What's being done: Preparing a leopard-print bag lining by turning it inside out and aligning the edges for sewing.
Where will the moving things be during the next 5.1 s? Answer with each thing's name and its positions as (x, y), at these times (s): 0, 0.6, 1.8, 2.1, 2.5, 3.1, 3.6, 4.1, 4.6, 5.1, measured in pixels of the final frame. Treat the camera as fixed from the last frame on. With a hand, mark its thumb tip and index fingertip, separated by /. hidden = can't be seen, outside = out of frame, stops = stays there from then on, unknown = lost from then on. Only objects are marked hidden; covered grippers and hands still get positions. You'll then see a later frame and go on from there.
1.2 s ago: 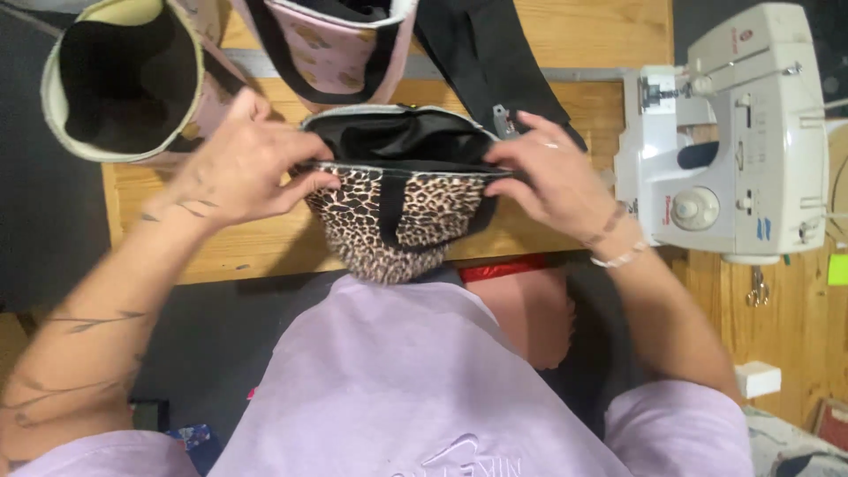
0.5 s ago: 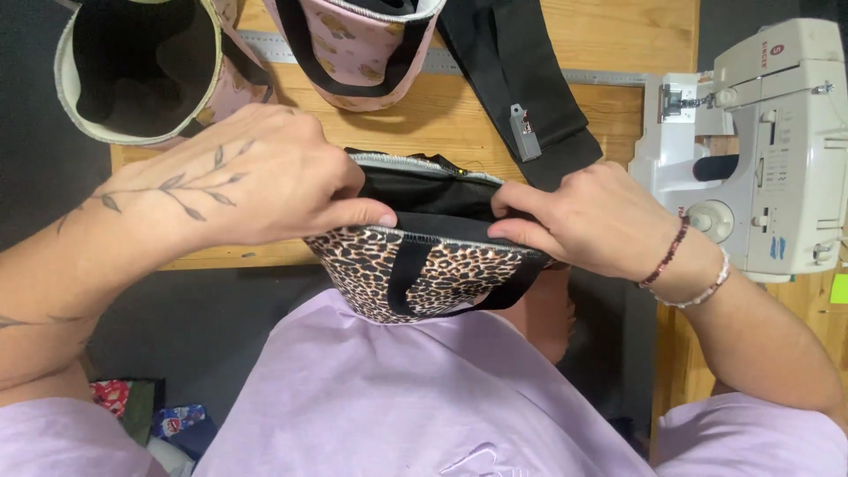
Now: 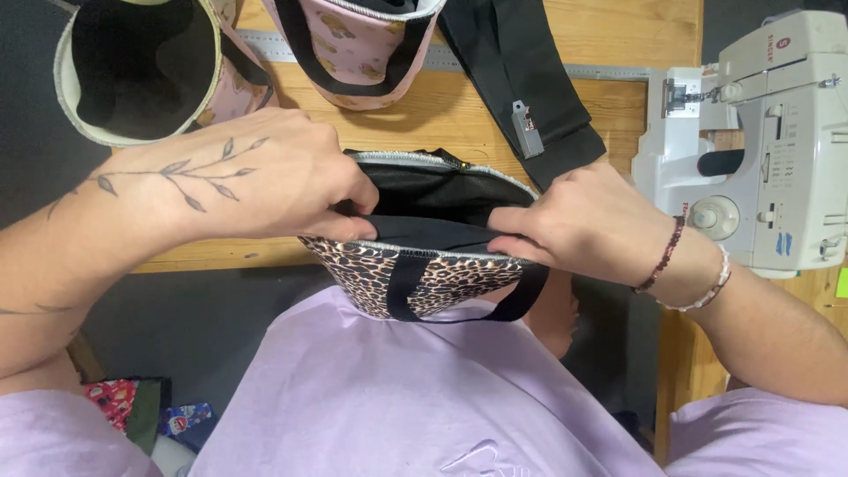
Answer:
leopard-print bag with black lining: (421, 238) (413, 235) (420, 240) (415, 236) (399, 238) (404, 238) (410, 241) (419, 247) (420, 252) (412, 249)
left hand: (363, 229)/(330, 210) (335, 251)/(305, 204) (381, 228)/(332, 185) (384, 219)/(341, 179) (355, 228)/(301, 195) (345, 228)/(385, 203) (319, 222)/(378, 218) (314, 223)/(379, 237) (319, 224)/(386, 244) (376, 260)/(351, 236)
right hand: (497, 241)/(525, 231) (503, 217)/(504, 194) (490, 238)/(517, 232) (482, 236)/(484, 241) (482, 222)/(491, 230) (486, 249)/(448, 206) (490, 273)/(449, 241) (500, 302)/(463, 251) (501, 301)/(453, 260) (487, 270)/(463, 236)

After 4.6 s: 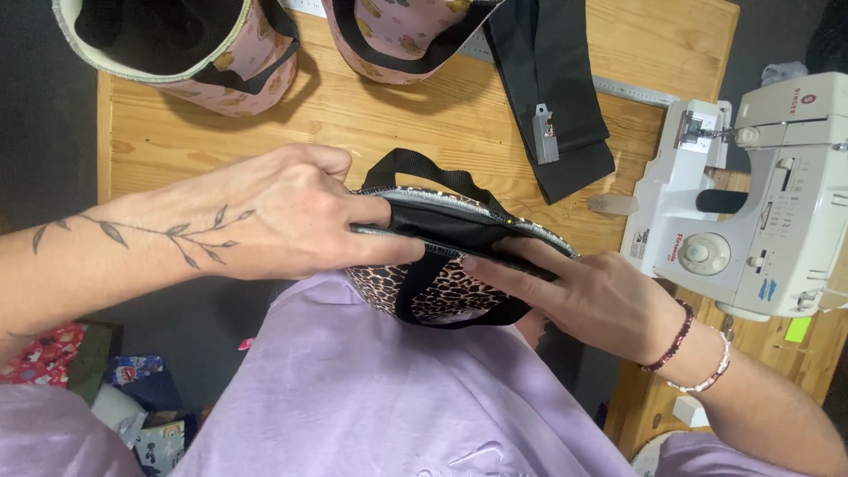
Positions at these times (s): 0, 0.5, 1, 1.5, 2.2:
leopard-print bag with black lining: (445, 249) (437, 245) (443, 243) (437, 234) (432, 235)
left hand: (347, 204)/(419, 238) (404, 253)/(378, 222) (414, 214)/(396, 200) (416, 220)/(401, 199) (408, 227)/(377, 213)
right hand: (511, 309)/(475, 262) (506, 277)/(488, 238) (508, 273)/(500, 251) (494, 240)/(489, 198) (478, 253)/(460, 221)

